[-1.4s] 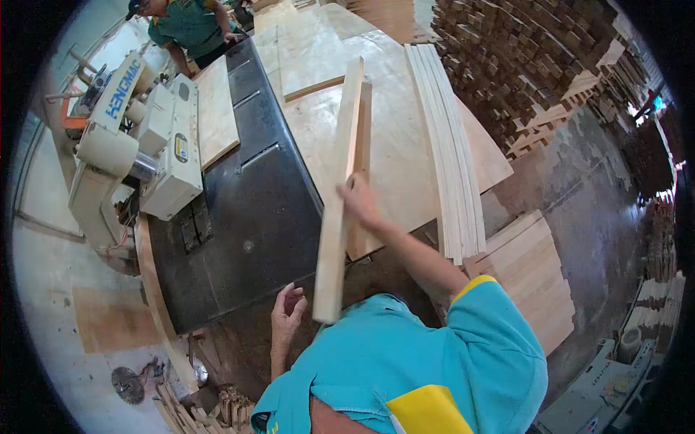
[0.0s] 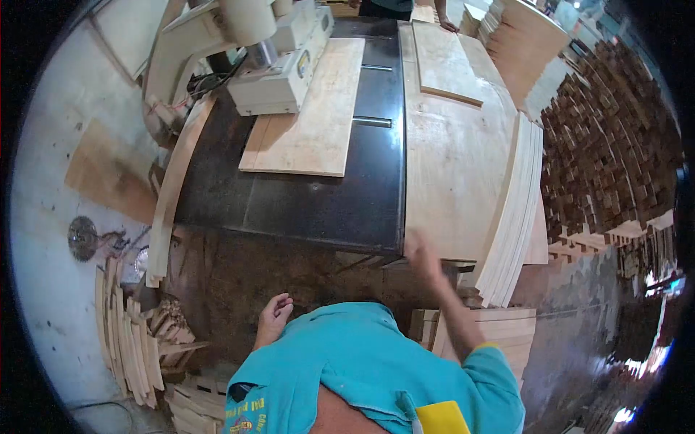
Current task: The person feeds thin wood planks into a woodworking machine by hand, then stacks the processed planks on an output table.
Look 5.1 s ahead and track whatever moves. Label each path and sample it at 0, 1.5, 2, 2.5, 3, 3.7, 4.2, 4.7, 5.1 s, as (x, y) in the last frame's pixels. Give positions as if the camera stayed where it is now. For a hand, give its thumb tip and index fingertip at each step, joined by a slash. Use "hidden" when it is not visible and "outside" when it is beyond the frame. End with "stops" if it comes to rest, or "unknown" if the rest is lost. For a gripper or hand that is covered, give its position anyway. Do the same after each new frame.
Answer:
wide pale wood board: (315, 111) (293, 197) (298, 220) (334, 252) (365, 237) (396, 162) (404, 89) (404, 42) (404, 42)
narrow pale wood strip: hidden (203, 231) (215, 234) (211, 266) (239, 258) (277, 223) (293, 208) (368, 180) (472, 180)
left hand: (289, 305)/(286, 295) (222, 287)/(216, 277) (223, 287)/(221, 279) (219, 339)/(214, 332) (226, 350)/(219, 344) (238, 313)/(231, 306) (256, 324)/(248, 318) (304, 300)/(299, 290) (310, 284)/(308, 274)
right hand: (409, 241)/(411, 228) (323, 271)/(324, 269) (325, 311)/(323, 308) (367, 357)/(365, 351) (376, 345)/(372, 340) (346, 271)/(353, 249) (373, 166)/(384, 162) (340, 223)/(337, 222) (463, 175)/(468, 182)

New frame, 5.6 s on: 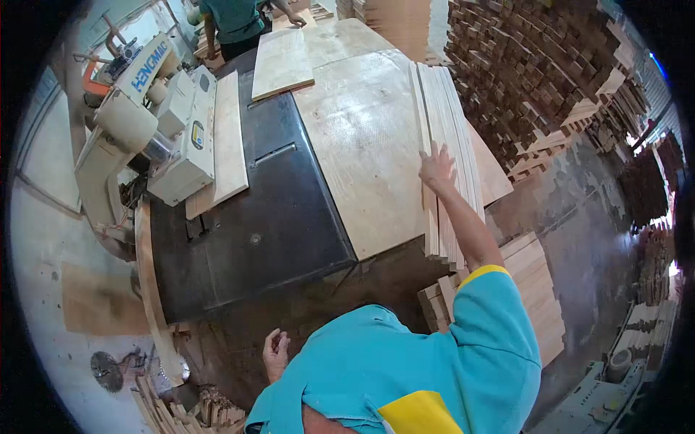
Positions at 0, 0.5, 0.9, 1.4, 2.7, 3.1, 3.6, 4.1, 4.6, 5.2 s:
wide pale wood board: (226, 141) (226, 141) (226, 141) (226, 141) (247, 315) (283, 325) (323, 281) (292, 226) (326, 60) (326, 60)
narrow pale wood strip: (426, 157) (419, 173) hidden hidden hidden hidden hidden hidden hidden hidden
narrow pale wood strip: hidden (196, 235) (196, 235) (196, 235) (221, 315) (230, 339) (237, 316) (245, 281) (252, 256) (306, 200)
left hand: (284, 338)/(280, 330) (280, 352)/(276, 345) (275, 363)/(272, 354) (276, 363)/(276, 356) (253, 381)/(255, 374) (275, 410)/(268, 406) (266, 406)/(259, 403) (272, 385)/(263, 382) (281, 372)/(271, 368) (294, 331)/(286, 324)
right hand: (424, 165)/(425, 152) (347, 299)/(345, 293) (401, 337)/(399, 333) outside (305, 343)/(305, 345) (368, 348)/(366, 352) (378, 294)/(376, 291) (346, 284)/(335, 264) (318, 181)/(323, 175) (299, 243)/(301, 239)

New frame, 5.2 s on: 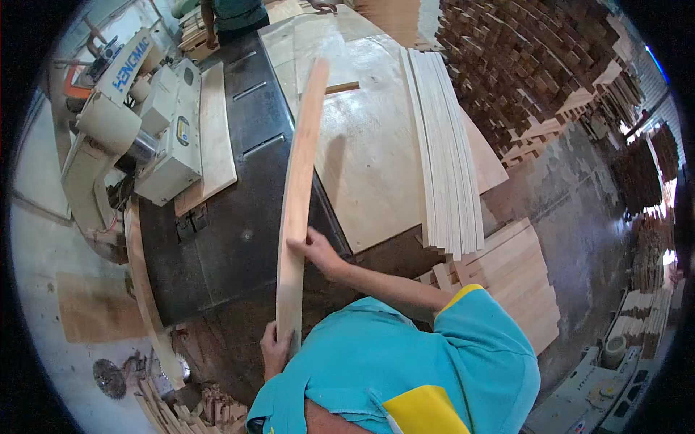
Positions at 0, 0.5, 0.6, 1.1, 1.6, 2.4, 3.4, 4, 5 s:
wide pale wood board: (215, 136) (215, 136) (215, 136) (215, 136) (215, 136) (228, 280) (303, 287) (309, 151) (290, 58)
narrow pale wood strip: (296, 195) (401, 160) (409, 158) (414, 150) (395, 167) hidden hidden hidden hidden
narrow pale wood strip: hidden hidden hidden (186, 243) (186, 243) (195, 287) (221, 347) (236, 299) (278, 216)
left hand: (291, 329)/(283, 322) (297, 310)/(291, 299) (295, 314)/(290, 304) (288, 329)/(283, 321) (256, 360)/(250, 353) (233, 361)/(228, 355) (275, 418)/(266, 417) (279, 397)/(267, 393) (290, 349)/(279, 340)
right hand: (291, 239)/(293, 235) (396, 151)/(406, 148) (403, 149)/(415, 145) (414, 152)/(415, 143) (314, 248)/(315, 240) (279, 328)/(282, 330) (369, 356)/(366, 358) (342, 193)/(336, 195) (279, 238)/(280, 235)

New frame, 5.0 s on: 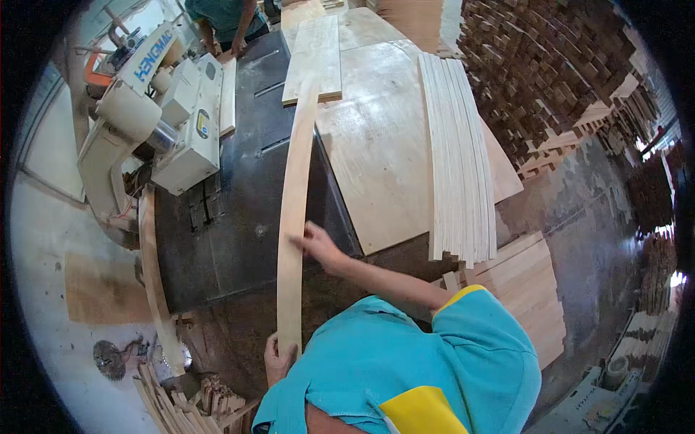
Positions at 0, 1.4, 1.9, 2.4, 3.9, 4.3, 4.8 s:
wide pale wood board: (228, 95) (228, 95) (228, 95) (228, 95) (251, 305) (291, 300) (317, 255)
narrow pale wood strip: (292, 212) (418, 165) (406, 176) hidden hidden hidden hidden
narrow pale wood strip: hidden hidden (192, 239) (192, 239) (224, 314) (227, 328) (246, 314)
left hand: (294, 345)/(284, 335) (278, 358)/(273, 353) (272, 362)/(269, 355) (263, 365)/(265, 363) (262, 378)/(264, 371) (274, 397)/(268, 391) (276, 406)/(271, 405)
right hand: (292, 234)/(293, 232) (409, 153)/(412, 146) (336, 296)/(329, 285) (361, 333)/(361, 324) (301, 354)/(301, 355) (360, 356)/(361, 359) (364, 322)/(358, 319)

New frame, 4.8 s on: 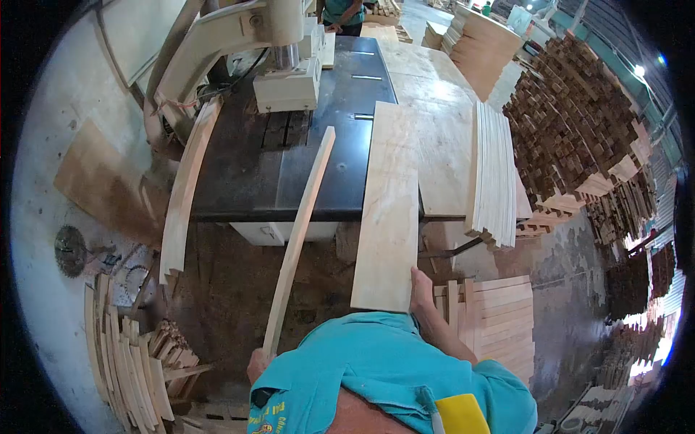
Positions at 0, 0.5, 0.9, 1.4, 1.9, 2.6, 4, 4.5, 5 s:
wide pale wood board: (328, 50) (328, 50) (328, 50) (328, 50) (328, 50) (328, 50) (303, 171) (316, 195) (367, 218)
wide pale wood board: (389, 201) (403, 102) (418, 68) stops
narrow pale wood strip: (298, 233) (315, 195) (324, 182) (372, 167) (450, 156) (480, 171) hidden hidden hidden
narrow pale wood strip: hidden hidden hidden hidden hidden hidden (275, 168) (270, 195) (266, 226)
left hand: (273, 355)/(265, 354) (286, 319)/(275, 318) (306, 308)/(295, 306) (317, 277)/(312, 266) (414, 203)/(413, 192) (448, 221)/(448, 215) (257, 243)/(242, 236) (262, 280)/(257, 279) (267, 321)/(259, 317)
right hand: (412, 269)/(405, 268) (407, 132)/(417, 134) (374, 176)/(379, 162) (392, 165)/(396, 158) (423, 231)/(419, 229) (431, 261)/(428, 260) (336, 233)/(333, 237) (341, 258)/(338, 262) (418, 293)/(415, 298)

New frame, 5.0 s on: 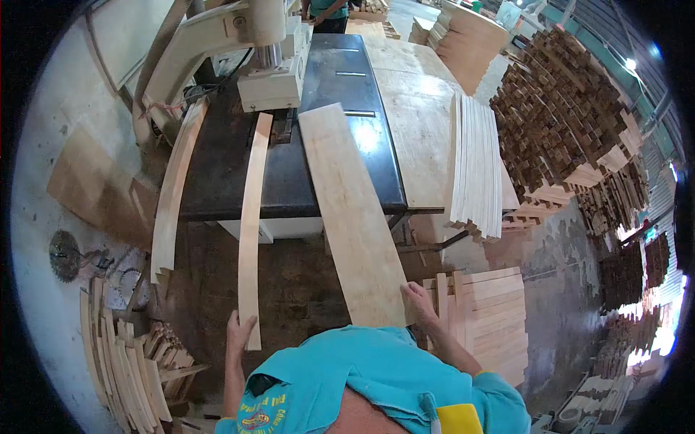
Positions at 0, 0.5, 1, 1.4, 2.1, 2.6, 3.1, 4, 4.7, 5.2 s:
wide pale wood board: (350, 212) (407, 170) (423, 78) (423, 78) (423, 78) (423, 78) (423, 78) (423, 78) hidden hidden
wide pale wood board: (325, 39) (325, 39) (325, 39) (325, 39) (325, 39) (325, 39) (325, 39) (325, 39) (325, 39) (279, 209)
narrow pale wood strip: (250, 222) (294, 215) (325, 184) (380, 138) (461, 149) (456, 153) (456, 149) hidden hidden hidden
narrow pale wood strip: hidden hidden hidden hidden hidden hidden (257, 148) (257, 148) (254, 190) (254, 209)
left hand: (254, 317)/(248, 312) (277, 332)/(262, 328) (317, 294)/(301, 293) (337, 265)/(324, 263) (338, 245)/(333, 241) (326, 255)/(319, 254) (323, 266)/(316, 261) (302, 325)/(310, 322) (232, 249)/(220, 245) (250, 289)/(250, 289)
right hand: (403, 285)/(400, 291) (423, 213)/(415, 215) (355, 188)/(351, 196) (357, 173)/(349, 176) (449, 150)/(453, 144) (445, 157)/(445, 154) (375, 197)/(377, 180) (370, 197)/(372, 181) (306, 245)/(307, 237) (288, 270)/(288, 273)

